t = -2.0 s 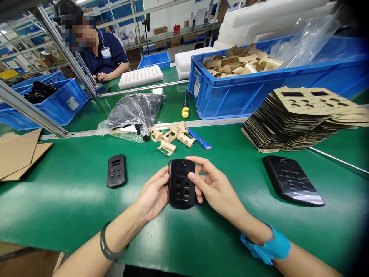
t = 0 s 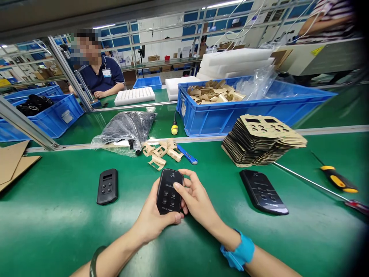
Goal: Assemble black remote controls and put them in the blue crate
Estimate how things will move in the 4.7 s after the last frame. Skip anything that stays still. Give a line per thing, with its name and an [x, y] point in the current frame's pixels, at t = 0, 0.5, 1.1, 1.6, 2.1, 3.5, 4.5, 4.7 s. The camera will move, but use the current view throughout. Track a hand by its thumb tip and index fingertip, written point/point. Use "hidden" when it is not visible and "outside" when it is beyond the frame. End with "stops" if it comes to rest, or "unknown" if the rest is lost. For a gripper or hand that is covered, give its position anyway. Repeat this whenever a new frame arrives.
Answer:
black remote control body: [170, 194] [213, 177] hidden hidden hidden hidden hidden hidden
glossy black faceplate: [170, 192] [213, 174] hidden hidden hidden hidden hidden hidden
black remote control body: [107, 186] [107, 186] [107, 186] [107, 186] [107, 186] [146, 178] [168, 195] [167, 195]
glossy black faceplate: [265, 191] [265, 191] [265, 191] [200, 158] [174, 200] [199, 179] [170, 196] [170, 196]
left hand: [189, 215]/[173, 176] [177, 215]/[171, 181] [177, 212]/[176, 188] [165, 189]/[166, 176] [161, 192]/[157, 200] [151, 186]/[144, 162] [161, 184]/[164, 177] [161, 184]/[163, 177]
right hand: [176, 181]/[178, 173] [210, 187]/[213, 163] [257, 134]/[253, 125] [213, 146]/[204, 142] [168, 226]/[160, 185] [214, 165]/[191, 155] [174, 184]/[173, 172] [173, 185]/[172, 173]

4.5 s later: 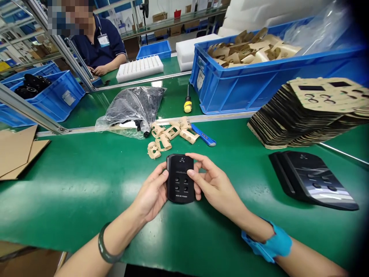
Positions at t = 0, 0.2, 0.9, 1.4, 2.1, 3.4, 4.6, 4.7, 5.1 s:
bunch of tan backing paper scraps: [172, 135] [172, 135] [172, 135] [172, 135] [172, 135] [159, 137] hidden hidden [223, 29]
left hand: [172, 169]/[175, 161] [172, 169]/[173, 161] [176, 173]/[177, 158] [184, 183]/[176, 159] [185, 180]/[177, 161] [147, 149]/[147, 136] unknown
right hand: [188, 169]/[185, 155] [186, 170]/[184, 156] [184, 171]/[180, 157] [184, 171]/[183, 160] [187, 166]/[189, 155] [147, 152]/[150, 121] unknown

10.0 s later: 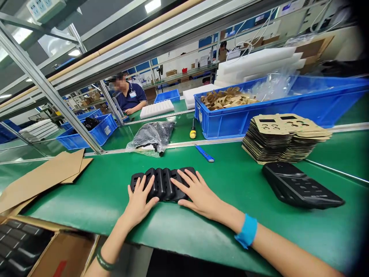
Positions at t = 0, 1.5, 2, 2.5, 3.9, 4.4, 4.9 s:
handful of black rubber keypads: hidden hidden hidden hidden [191, 186] [185, 194] [184, 195]
black rubber keypad: hidden hidden hidden hidden [175, 171] [125, 181] [126, 183]
left hand: [153, 195]/[152, 177] [145, 193]/[144, 178] [157, 151]/[157, 147] [153, 138]/[150, 136] [175, 178]/[172, 163] [127, 176]/[131, 170] [125, 184]/[130, 180]
right hand: [181, 199]/[173, 179] [187, 192]/[180, 178] [189, 185]/[181, 177] [190, 185]/[180, 181] [188, 173]/[181, 170] [176, 181]/[174, 183] [178, 180]/[173, 185]

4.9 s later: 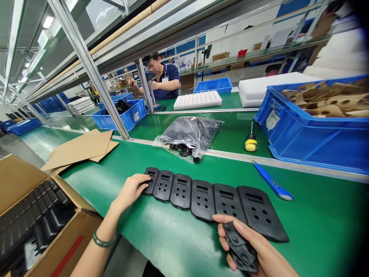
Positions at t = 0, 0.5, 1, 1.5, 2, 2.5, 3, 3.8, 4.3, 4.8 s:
handful of black rubber keypads: [240, 246] [236, 253] [240, 266] [237, 265] [237, 263] [239, 266] [241, 261] [241, 262] [241, 266] [244, 269]
black rubber keypad: hidden hidden [230, 251] [164, 187] stops
black rubber keypad: hidden hidden hidden hidden hidden hidden [211, 220] [183, 192] stops
black rubber keypad: hidden hidden hidden hidden hidden hidden hidden hidden [236, 253] [207, 201]
left hand: [147, 183]/[153, 180] [147, 182]/[153, 176] [225, 241]/[233, 242] [163, 179]/[172, 177] [161, 190]/[168, 188] [186, 208]/[194, 197] [203, 214]/[208, 218] [182, 194]/[187, 194] [227, 245]/[234, 231] [203, 196]/[208, 196]
right hand: [230, 215]/[217, 216] [236, 215]/[210, 219] [235, 220]/[205, 233] [228, 222]/[204, 230] [227, 221]/[204, 230] [232, 219]/[203, 226] [232, 220]/[209, 224] [229, 220]/[210, 227] [237, 218]/[207, 215] [235, 217]/[208, 224]

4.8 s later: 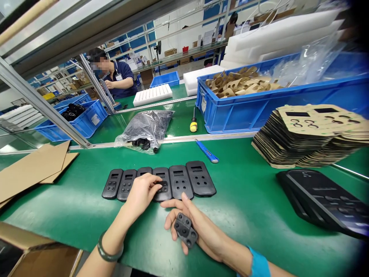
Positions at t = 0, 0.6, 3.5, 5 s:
handful of black rubber keypads: [186, 230] [186, 228] hidden [204, 178]
black rubber keypad: hidden [183, 222] [182, 188] [182, 188]
left hand: [159, 183]/[163, 182] [180, 218]/[181, 207] [182, 211]/[184, 169] [200, 208]/[190, 162]
right hand: [177, 192]/[162, 206] [183, 189]/[164, 193] unknown

